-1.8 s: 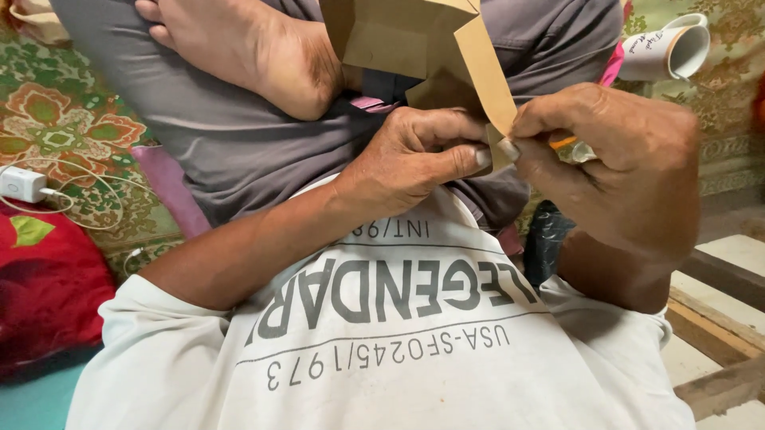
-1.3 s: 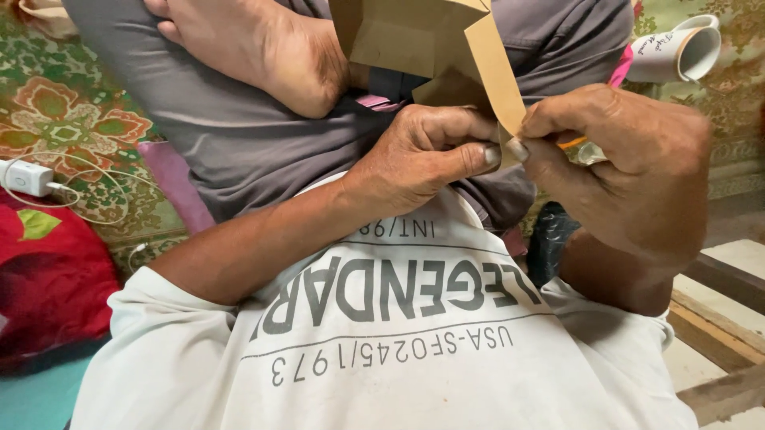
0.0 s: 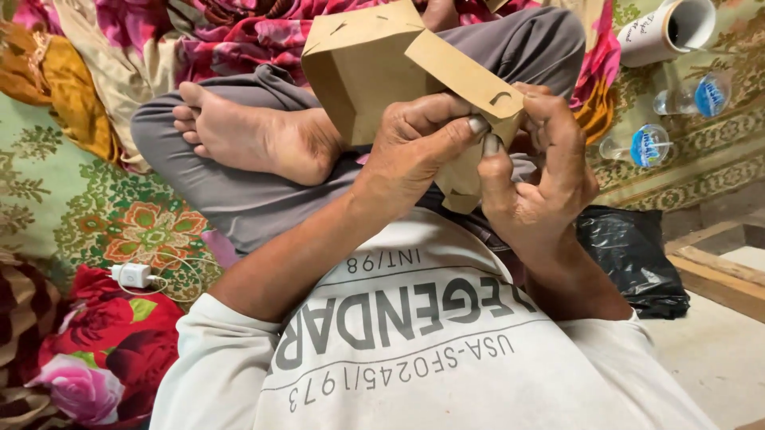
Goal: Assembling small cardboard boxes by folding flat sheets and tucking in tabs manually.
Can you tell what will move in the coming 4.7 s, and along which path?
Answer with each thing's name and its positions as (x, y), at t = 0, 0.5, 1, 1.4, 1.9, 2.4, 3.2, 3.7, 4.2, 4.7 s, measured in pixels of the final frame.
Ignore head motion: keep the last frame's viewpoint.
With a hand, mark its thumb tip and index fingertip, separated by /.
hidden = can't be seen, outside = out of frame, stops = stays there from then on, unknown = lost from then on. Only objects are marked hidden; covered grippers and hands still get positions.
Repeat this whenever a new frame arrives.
brown cardboard clamshell box: (412, 90) (416, 104) (414, 102) (406, 103) (406, 108) (402, 110) (403, 111) (406, 107) (405, 113) (421, 128)
left hand: (478, 124)/(495, 111) (487, 120)/(502, 120) (503, 112)/(504, 130) (498, 109)/(483, 136) (495, 104)/(505, 120) (496, 108)/(502, 128) (498, 111)/(518, 102) (501, 110)/(520, 101) (493, 111)/(490, 131) (513, 104)/(512, 124)
right hand: (502, 147)/(531, 103) (504, 136)/(519, 96) (529, 113)/(533, 88) (522, 108)/(520, 83) (530, 105)/(526, 80) (526, 108)/(513, 84) (520, 104)/(513, 83) (531, 102)/(520, 84) (534, 107)/(522, 90) (546, 99)/(532, 96)

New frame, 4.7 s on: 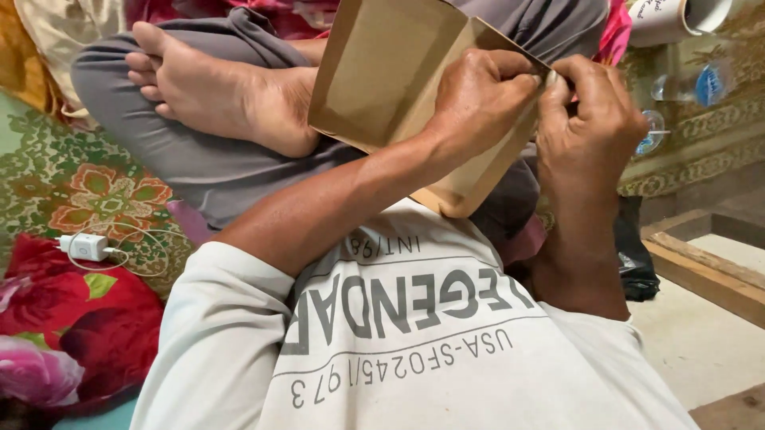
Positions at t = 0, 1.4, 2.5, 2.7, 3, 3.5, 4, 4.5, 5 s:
brown cardboard clamshell box: (424, 102) (427, 104) (405, 76) (407, 66) (365, 27) (337, 3) (352, 80) (334, 92) (354, 119)
left hand: (531, 82)/(526, 105) (436, 173)/(444, 183) (390, 145)/(407, 148) (400, 140)/(410, 150) (384, 100)/(386, 79) (388, 97)/(389, 66) (392, 147)/(387, 146) (342, 101)/(348, 128) (339, 120)/(345, 123)
right hand: (566, 79)/(552, 75) (523, 81)/(533, 94) unknown

